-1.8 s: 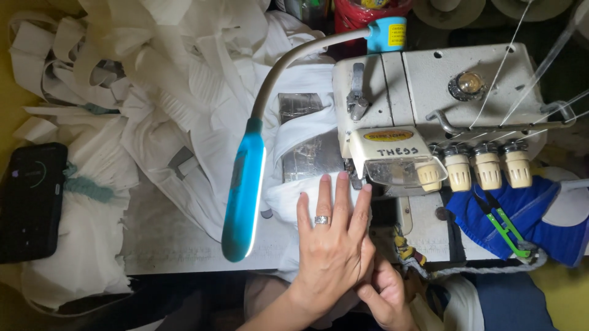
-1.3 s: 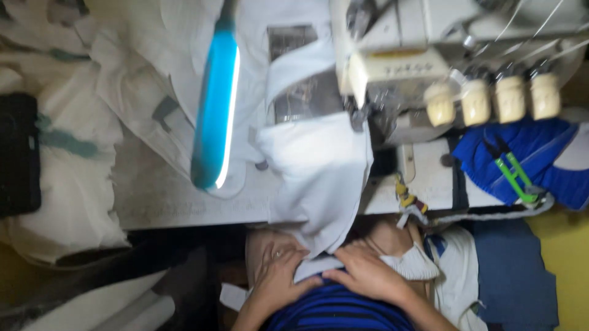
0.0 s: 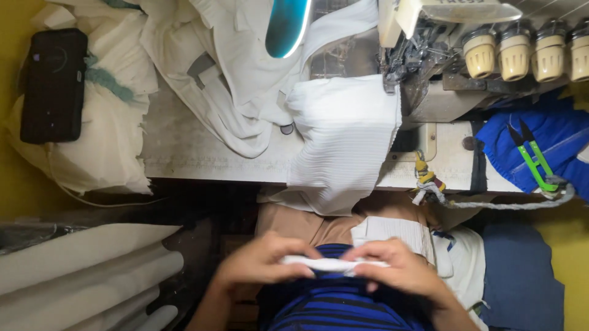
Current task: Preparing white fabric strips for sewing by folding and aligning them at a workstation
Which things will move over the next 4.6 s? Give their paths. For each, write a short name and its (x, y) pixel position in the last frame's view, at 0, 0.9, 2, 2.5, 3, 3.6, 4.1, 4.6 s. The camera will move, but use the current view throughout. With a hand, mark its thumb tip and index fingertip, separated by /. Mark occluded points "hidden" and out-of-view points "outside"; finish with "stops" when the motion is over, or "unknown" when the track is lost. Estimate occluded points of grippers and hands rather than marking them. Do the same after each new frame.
white ribbed fabric garment: (342, 152) (339, 163) (343, 145) (349, 143) (357, 144) (355, 143) (350, 138) (341, 127)
left hand: (316, 275)/(319, 265) (311, 255)/(302, 257) (343, 218)/(348, 211) (367, 220)/(364, 203) (346, 177)/(345, 185) (409, 227)/(406, 223) (352, 39)/(334, 35) outside
right hand: (349, 272)/(340, 264) (320, 266)/(310, 267) (346, 223)/(350, 236) (392, 242)/(393, 234) (463, 259)/(445, 220) (377, 186)/(362, 165) (316, 232)/(321, 209) (345, 229)/(348, 199)

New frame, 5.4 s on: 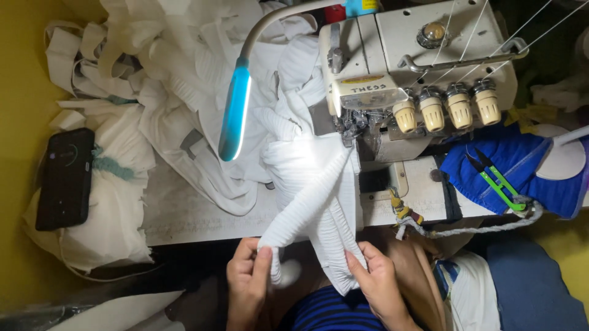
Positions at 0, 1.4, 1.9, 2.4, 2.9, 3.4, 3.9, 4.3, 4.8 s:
white ribbed fabric garment: (313, 184) (313, 192) (319, 194) (323, 199) (311, 173) (305, 152) (303, 144) (307, 157) (311, 161)
left hand: (267, 249)/(273, 257) (306, 286)/(316, 272) (343, 276)/(352, 268) (270, 230)/(285, 214) (272, 190)/(277, 190) (256, 141)/(248, 126) (270, 161)/(264, 154) (333, 253)/(340, 246) (336, 264)/(348, 257)
right hand: (345, 255)/(343, 252) (331, 263)/(333, 252) (348, 282)/(338, 253) (355, 287)/(353, 280) (340, 235)/(349, 245) (341, 183)/(342, 187) (342, 221)/(344, 217) (361, 254)/(354, 235) (366, 267)/(358, 243)

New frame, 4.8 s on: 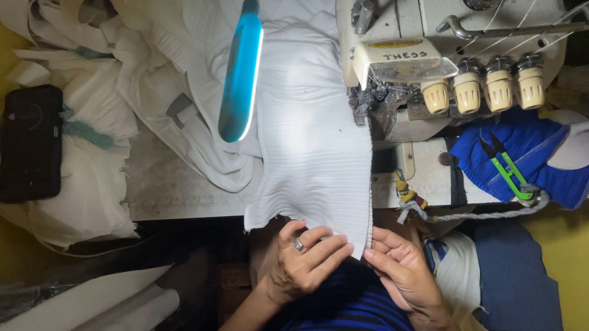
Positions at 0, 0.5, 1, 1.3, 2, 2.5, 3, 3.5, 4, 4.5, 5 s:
white ribbed fabric garment: (313, 138) (312, 142) (302, 146) (302, 105) (269, 60) (282, 67) (302, 141) (324, 147) (315, 165) (323, 162) (331, 163)
left hand: (338, 255)/(351, 247) (359, 260)/(362, 249) (263, 187)/(244, 164) (308, 167)/(309, 146) (334, 104)/(324, 92) (306, 103)/(295, 99) (340, 171)/(338, 132) (353, 169)/(359, 123) (334, 218)/(345, 207) (400, 226)/(402, 223) (407, 253)/(406, 250)
right hand: (365, 254)/(357, 228) (366, 253)/(360, 233) (352, 239)/(352, 230) (357, 206)/(362, 195) (362, 144)/(351, 128) (346, 176)/(338, 167) (332, 211)/(330, 197) (344, 218)/(348, 197) (356, 248)/(356, 247) (442, 240)/(427, 233) (427, 215)/(393, 204)

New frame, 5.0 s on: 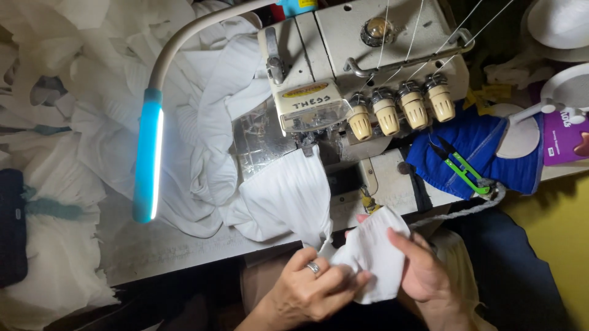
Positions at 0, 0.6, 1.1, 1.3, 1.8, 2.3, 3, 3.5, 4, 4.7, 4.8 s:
white ribbed fabric garment: (290, 198) (283, 197) (283, 195) (282, 197) (275, 187) (266, 188) (260, 184) (268, 194) (270, 206) (244, 191) (249, 192)
left hand: (368, 277)/(365, 276) (355, 242)/(363, 234) (339, 244)/(363, 240) (331, 238)/(358, 237) (332, 231)/(325, 203) (286, 235)/(276, 240) (210, 121)/(226, 125) (271, 182)/(236, 138) (239, 165)/(252, 183) (270, 234)/(260, 212) (258, 210)/(259, 201)
right hand: (391, 230)/(361, 223) (376, 241)/(369, 238) (376, 238)/(360, 239) (378, 235)/(361, 237) (360, 227)/(354, 235) (307, 252)/(299, 259) (296, 235)/(290, 242) (299, 242)/(297, 250) (296, 238)/(297, 245) (272, 216)/(271, 217) (279, 187)/(280, 190)

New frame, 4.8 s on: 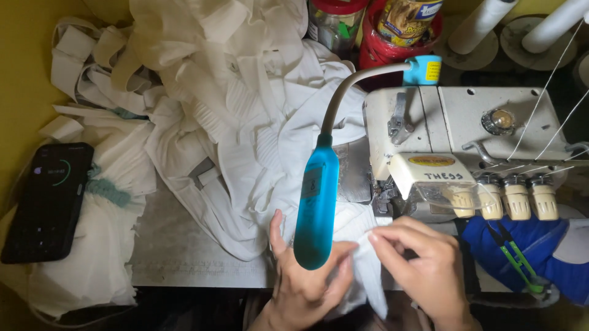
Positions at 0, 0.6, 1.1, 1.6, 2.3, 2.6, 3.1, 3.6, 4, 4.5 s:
white ribbed fabric garment: (341, 234) (336, 229) (348, 249) (340, 258) (341, 230) (349, 226) (354, 241) (346, 246) (356, 244) (352, 241)
left hand: (349, 257)/(352, 248) (337, 222)/(349, 222) (353, 223)/(336, 203) (397, 263)/(391, 233) (383, 245)/(393, 228) (391, 265)/(395, 240) (344, 252)/(377, 239) (365, 274)/(364, 266) (397, 302)/(398, 293) (394, 301)/(393, 299)
right hand: (373, 237)/(372, 241) (368, 213)/(376, 219) (391, 248)/(370, 216) (402, 245)/(395, 225) (387, 265)/(391, 273) (398, 271)/(387, 278) (364, 279)/(365, 266) (367, 298)/(374, 272) (382, 297)/(381, 283) (385, 302)/(382, 279)

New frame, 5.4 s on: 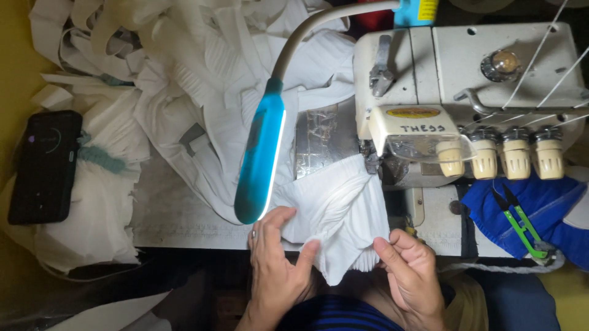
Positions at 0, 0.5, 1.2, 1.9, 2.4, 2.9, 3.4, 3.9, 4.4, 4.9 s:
white ribbed fabric garment: (331, 210) (311, 195) (313, 199) (315, 198) (318, 198) (314, 199) (315, 167) (305, 131) (310, 152) (315, 167)
left hand: (320, 245)/(296, 216) (257, 212)/(258, 215) (299, 212)/(298, 200) (356, 241)/(355, 241) (370, 247)/(370, 243) (372, 256)/(377, 243) (354, 219)/(363, 193) (351, 166)/(356, 138) (347, 179)/(323, 137) (363, 221)/(364, 178)
right hand: (378, 243)/(383, 245) (356, 237)/(354, 241) (363, 240)/(362, 249) (367, 246)/(364, 249) (377, 248)/(373, 256) (377, 248)/(373, 265) (372, 193)/(374, 224) (374, 210)/(362, 221) (360, 263)/(368, 269) (370, 227)/(365, 207)

